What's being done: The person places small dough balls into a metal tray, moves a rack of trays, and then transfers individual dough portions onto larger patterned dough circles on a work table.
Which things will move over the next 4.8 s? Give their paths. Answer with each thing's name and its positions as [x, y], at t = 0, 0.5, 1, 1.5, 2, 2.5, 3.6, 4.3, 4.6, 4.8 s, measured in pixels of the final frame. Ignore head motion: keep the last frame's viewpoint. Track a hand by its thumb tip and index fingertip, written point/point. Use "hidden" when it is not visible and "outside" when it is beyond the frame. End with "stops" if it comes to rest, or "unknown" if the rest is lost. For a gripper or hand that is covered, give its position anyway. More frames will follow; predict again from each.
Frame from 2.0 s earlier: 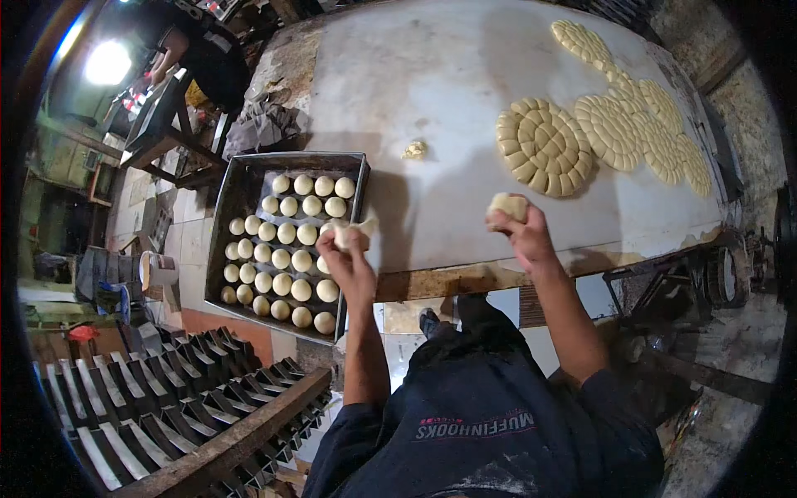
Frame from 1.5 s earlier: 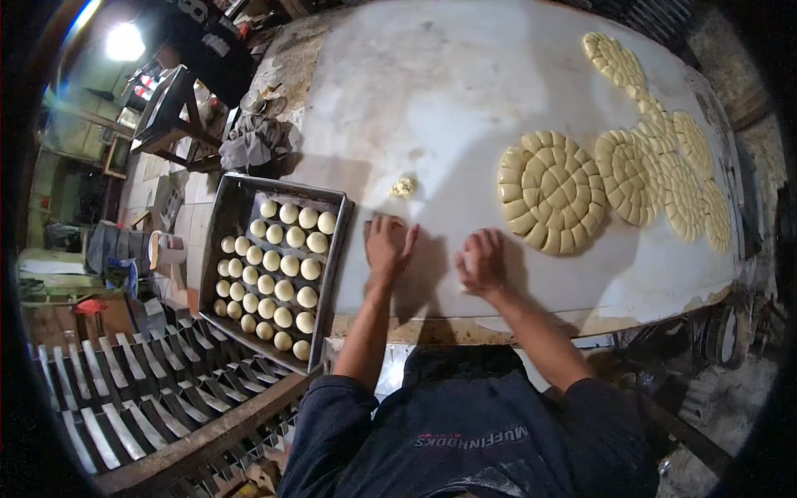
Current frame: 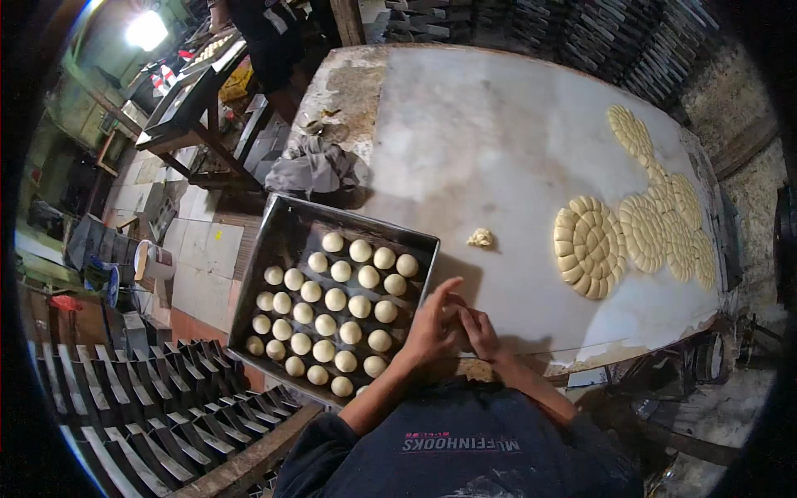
small dough ball: hidden [456, 342] hidden hidden hidden [274, 272] hidden hidden hidden hidden
small dough ball: hidden hidden hidden [534, 314] [433, 289] [300, 249] hidden hidden hidden hidden
small dough ball: hidden hidden hidden hidden hidden hidden hidden [621, 180] [576, 165] [587, 232]
left hand: [457, 322]/[458, 284] [457, 348]/[457, 339] [454, 336]/[449, 329] [456, 329]/[454, 324] [469, 353]/[471, 327] [289, 276]/[257, 254] [640, 184]/[635, 180] [627, 180]/[617, 178] [582, 178]/[574, 168] [592, 243]/[584, 226]
right hand: [464, 309]/[453, 316] [463, 292]/[473, 293] [537, 331]/[541, 325] [528, 311]/[529, 304] [546, 310]/[542, 309] [299, 256]/[293, 240] [642, 324]/[647, 320] [647, 321]/[649, 321] [652, 312]/[655, 312] [613, 291]/[603, 280]

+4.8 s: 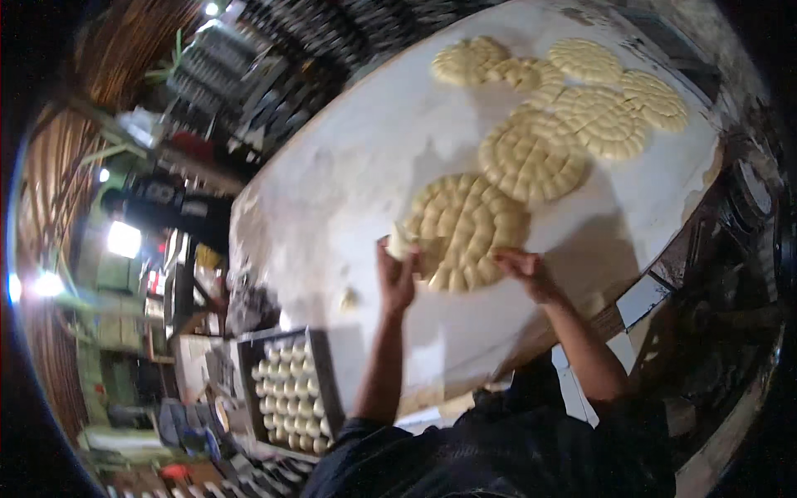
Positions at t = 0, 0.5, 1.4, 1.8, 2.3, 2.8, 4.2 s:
small dough ball: [401, 243] [344, 378] hidden hidden [257, 370] hidden hidden
small dough ball: hidden [458, 298] hidden hidden [388, 309] [283, 376] hidden
left hand: [410, 250]/[397, 238] [335, 374]/[340, 372] [382, 337]/[378, 334] [371, 325]/[365, 323] [266, 353]/[258, 342] [269, 425]/[248, 424] unknown
right hand: [501, 265]/[494, 256] [453, 296]/[467, 286] [405, 353]/[404, 342] [399, 316]/[399, 310] [384, 304]/[388, 304] [279, 371]/[270, 363] unknown

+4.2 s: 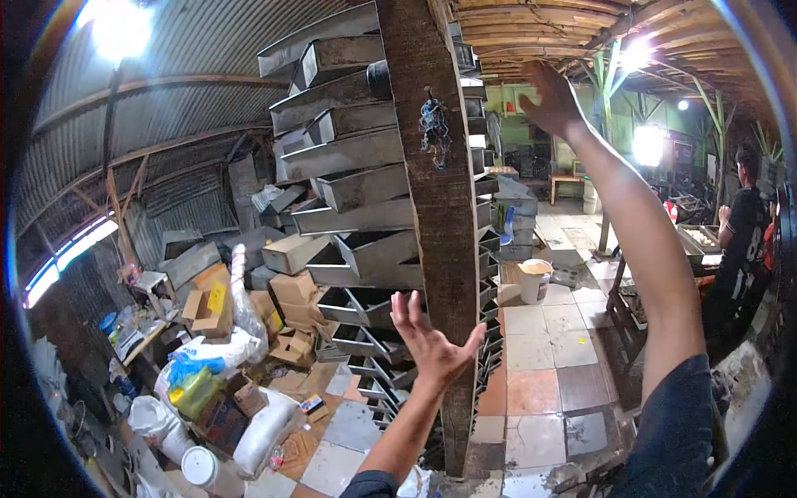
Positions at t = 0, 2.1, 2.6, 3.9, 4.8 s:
empty metal baking tray: hidden [705, 432] [692, 453] stops
left hand: [474, 327]/[415, 296] [613, 409]/[617, 421] [602, 442]/[603, 439] unknown

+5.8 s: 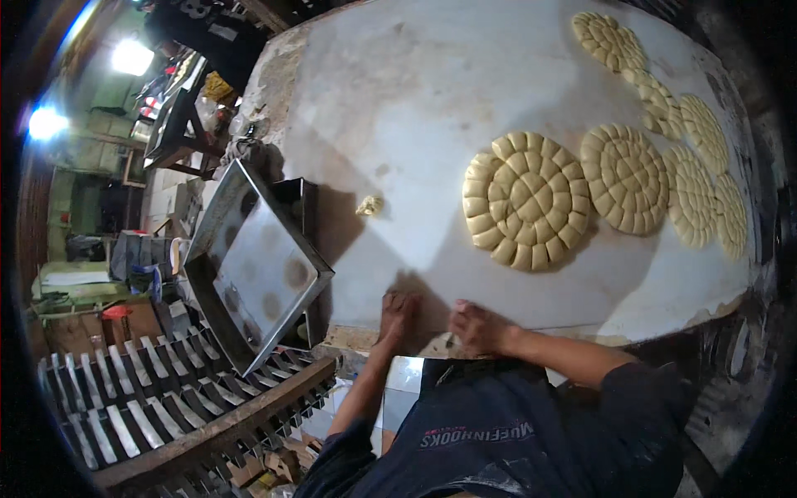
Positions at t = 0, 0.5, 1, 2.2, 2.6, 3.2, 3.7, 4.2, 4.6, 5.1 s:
small dough ball: hidden hidden hidden [449, 263] [428, 294] [399, 334] [370, 336] [436, 301] hidden hidden
left hand: [410, 293]/[407, 292] [389, 285]/[387, 275] [397, 282]/[400, 276] [459, 263]/[464, 256] [449, 252]/[445, 254] [389, 327]/[401, 328] [367, 335]/[377, 336] [428, 311]/[429, 308] [399, 295]/[394, 290] [414, 273]/[409, 270]
right hand: [459, 332]/[455, 317] [457, 306]/[455, 294] [426, 272]/[431, 268] [461, 259]/[469, 269] [491, 238]/[501, 239] [395, 337]/[407, 329] [395, 322]/[398, 322] [430, 302]/[442, 301] [451, 307]/[453, 301] [438, 316]/[437, 300]

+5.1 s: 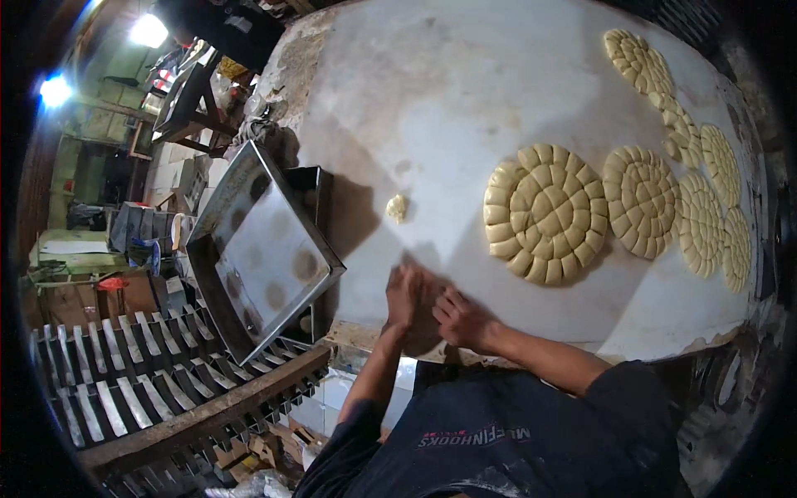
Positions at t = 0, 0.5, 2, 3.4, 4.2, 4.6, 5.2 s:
small dough ball: hidden hidden [436, 280] hidden hidden hidden [404, 300]
left hand: [423, 275]/[418, 270] [396, 279]/[394, 277] [444, 280]/[448, 270] [390, 341]/[390, 340] [407, 291]/[402, 285] [410, 270]/[409, 265] [404, 308]/[401, 291]
right hand: [443, 320]/[444, 304] [447, 302]/[448, 290] [444, 280]/[451, 279] [403, 323]/[414, 321] [457, 318]/[457, 306] [442, 297]/[445, 287] [466, 294]/[463, 291]

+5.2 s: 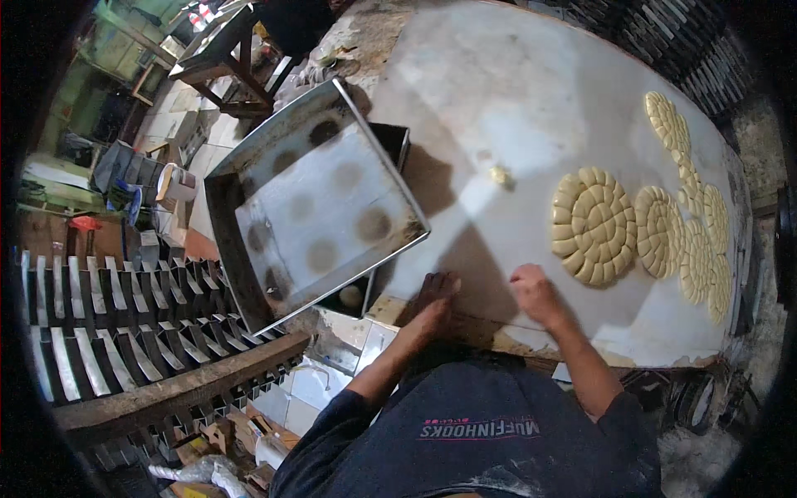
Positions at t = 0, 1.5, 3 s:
left hand: [453, 294]/[453, 276] [652, 216]/[642, 200] [666, 257]/[658, 248]
right hand: [512, 286]/[509, 283] [645, 301]/[648, 301] [670, 298]/[671, 301]

